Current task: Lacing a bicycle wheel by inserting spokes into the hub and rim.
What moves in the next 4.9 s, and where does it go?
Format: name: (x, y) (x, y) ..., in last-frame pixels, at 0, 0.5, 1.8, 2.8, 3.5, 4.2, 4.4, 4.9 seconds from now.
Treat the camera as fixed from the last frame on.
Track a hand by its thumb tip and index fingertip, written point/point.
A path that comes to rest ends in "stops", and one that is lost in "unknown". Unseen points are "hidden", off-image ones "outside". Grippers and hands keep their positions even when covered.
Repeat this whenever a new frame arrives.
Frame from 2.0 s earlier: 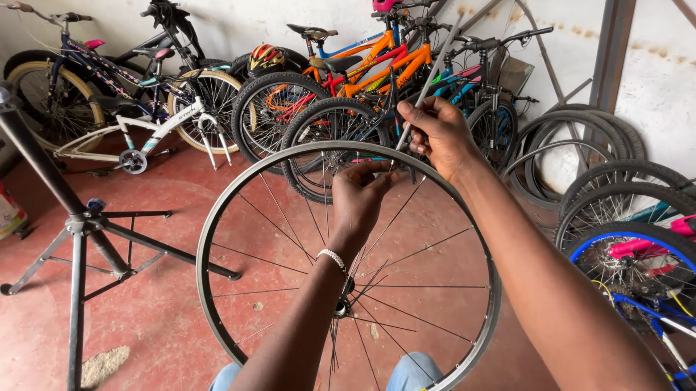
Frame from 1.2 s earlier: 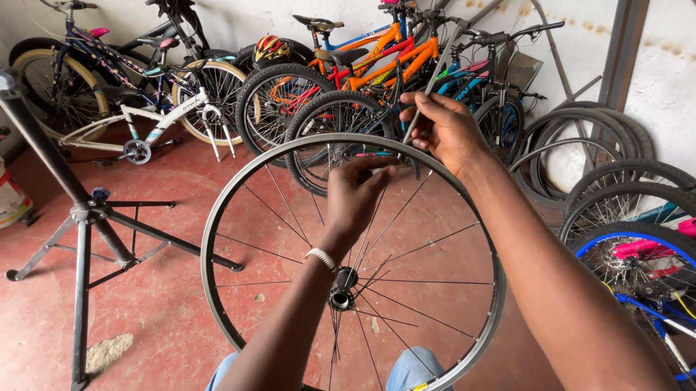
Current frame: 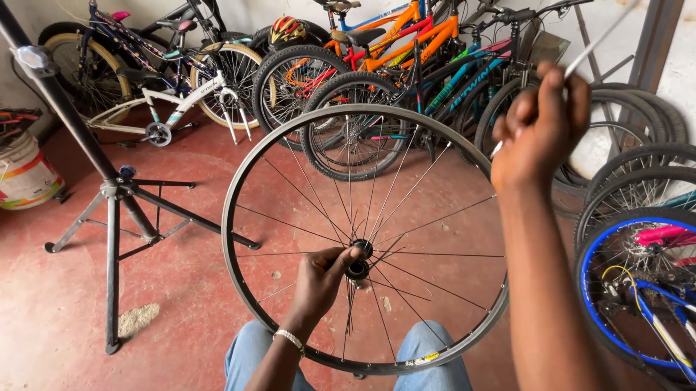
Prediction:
bicycle wheel with spokes: (364, 243) (366, 243) (360, 248) (387, 241) (363, 249) stops
thin metal screwdriver rod: (568, 72) (403, 234) (416, 242) (421, 226) (404, 219) stops
left hand: (359, 253)/(363, 256) (351, 246)/(357, 257) (349, 244)/(361, 259) (356, 248)/(365, 257) (358, 253)/(363, 260) (359, 251)/(364, 256) (359, 251)/(367, 256) (358, 248)/(354, 267)
right hand: (557, 75)/(545, 72) (377, 251)/(379, 267) (389, 245)/(383, 238) (385, 236)/(379, 234) (371, 237)/(365, 238) stops

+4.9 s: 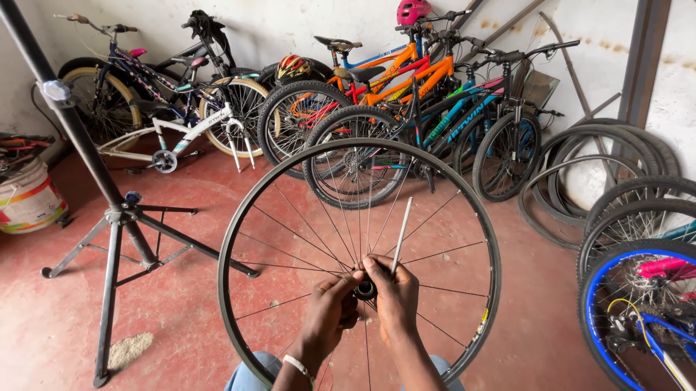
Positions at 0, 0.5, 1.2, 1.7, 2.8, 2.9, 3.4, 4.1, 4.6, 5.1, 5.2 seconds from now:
thin metal screwdriver rod: (399, 243) (409, 286) (317, 305) (312, 321) (457, 120) (436, 97) (415, 169) (431, 186) (428, 170) (434, 125) (484, 115)
left hand: (353, 275)/(349, 294) (336, 267)/(353, 277) (302, 263)/(364, 275) (309, 267)/(355, 279) (361, 281)/(363, 290) (362, 281)/(363, 291) (361, 282)/(361, 294) (398, 163)/(398, 156) (412, 168)/(413, 179) (406, 150)/(416, 166) (391, 156)/(403, 169)
right hand: (369, 263)/(364, 262) (367, 304)/(366, 299) (346, 328)/(332, 303) (352, 321)/(347, 322) (429, 152)/(419, 150) (423, 130)/(412, 137) (392, 177)/(381, 184) (407, 188)/(392, 193) (404, 186)/(394, 193) (423, 171)/(415, 174) (458, 147)/(459, 143)

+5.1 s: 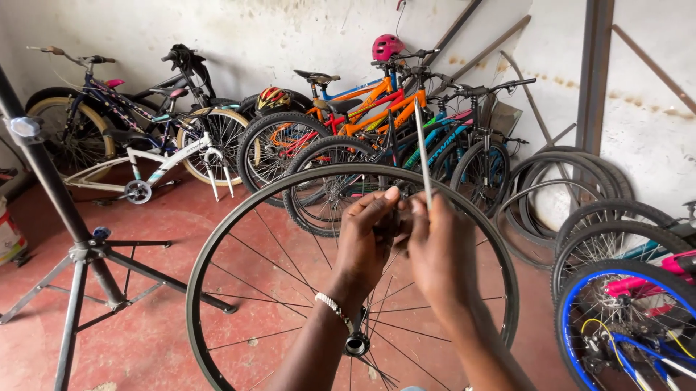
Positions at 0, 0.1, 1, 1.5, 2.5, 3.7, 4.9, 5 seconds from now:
thin metal screwdriver rod: (425, 163) (471, 155) (392, 160) (363, 161) (357, 163) (377, 165) (371, 175) (372, 174)
left hand: (399, 187)/(409, 202) (384, 193)/(396, 204) (375, 196)/(385, 205) (376, 195)/(385, 206) (374, 191)/(372, 185) (372, 204)/(373, 197) (370, 215)/(373, 196) (369, 215)/(373, 195)
right hand: (416, 207)/(408, 209) (449, 184)/(449, 180) (380, 171)/(372, 165) (384, 173)/(372, 168) (375, 170)/(367, 169) (384, 189)/(377, 181) stops

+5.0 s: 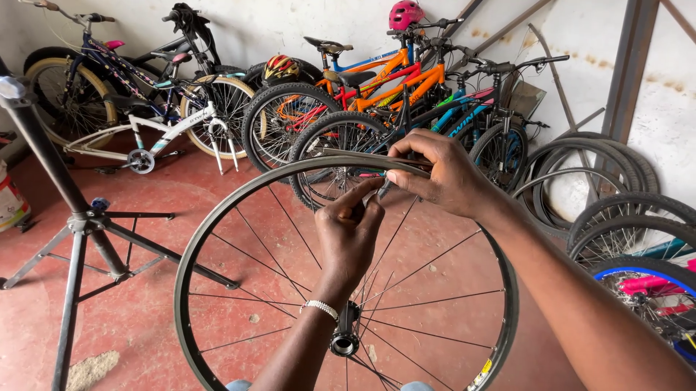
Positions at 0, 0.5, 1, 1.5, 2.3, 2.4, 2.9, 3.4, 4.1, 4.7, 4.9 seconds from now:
thin metal screwdriver rod: (381, 157) (382, 165) (382, 176) (389, 174) (389, 171) (389, 171) (390, 158) (389, 158) (392, 159) (393, 152) (396, 146)
left hand: (375, 202)/(380, 181) (387, 210)/(390, 177) (380, 211)/(387, 181) (380, 214)/(385, 179) (380, 213)/(387, 177) (383, 214)/(390, 178) (380, 213)/(387, 178) (382, 213)/(390, 178) (381, 215)/(389, 177) (396, 192)/(390, 174) (396, 179)/(390, 176)
right hand: (391, 175)/(390, 163) (393, 177)/(395, 166) (396, 180)/(397, 166) (398, 179)/(399, 169) (399, 180)/(400, 168) (399, 180)/(400, 168) (400, 177)/(400, 164) (401, 175)/(399, 166) (402, 173)/(400, 165) (400, 177)/(397, 165) (404, 168)/(395, 165)

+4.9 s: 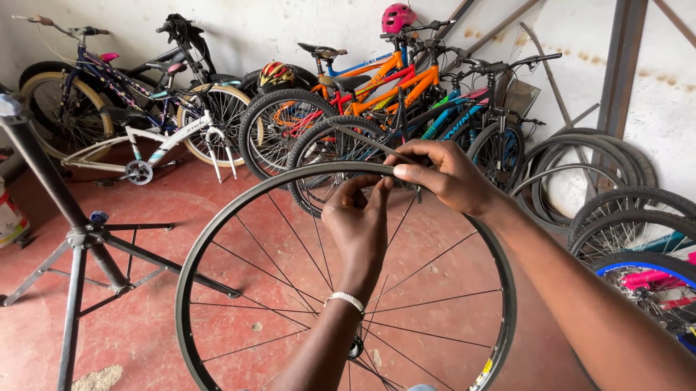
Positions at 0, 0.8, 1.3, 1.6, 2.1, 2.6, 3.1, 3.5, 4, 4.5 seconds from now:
thin metal screwdriver rod: (386, 149) (435, 69) (410, 78) (397, 80) (403, 81) (401, 78) (399, 78) (399, 91) (405, 86) (416, 92)
right hand: (395, 171)/(386, 168) (430, 76)/(410, 84) (397, 96)/(384, 99) (387, 105)/(381, 108) (381, 107)/(380, 115) (389, 106)/(378, 118) (389, 112)/(380, 123) (393, 120)/(376, 117) (389, 118)/(380, 116) (390, 123)/(395, 113)

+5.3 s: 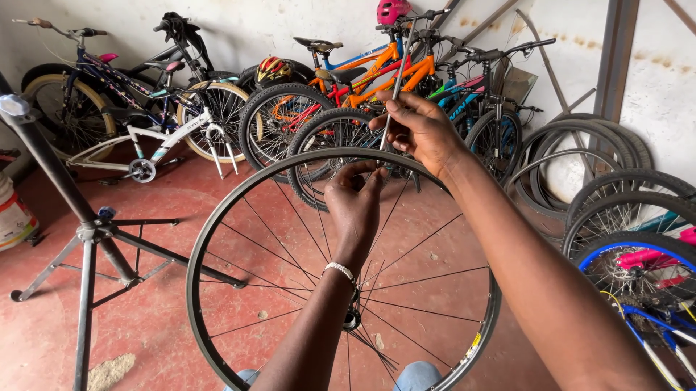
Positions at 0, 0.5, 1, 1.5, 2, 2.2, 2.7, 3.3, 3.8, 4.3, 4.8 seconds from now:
right hand: (391, 105)/(381, 94) (387, 105)/(378, 104) (393, 100)/(382, 105) (391, 102)/(375, 107) (390, 100)/(375, 103) (389, 107)/(385, 111) (386, 109)/(387, 110) (392, 105)/(384, 114) (388, 113)/(382, 115) (392, 108)/(381, 107) (401, 99)/(384, 109)

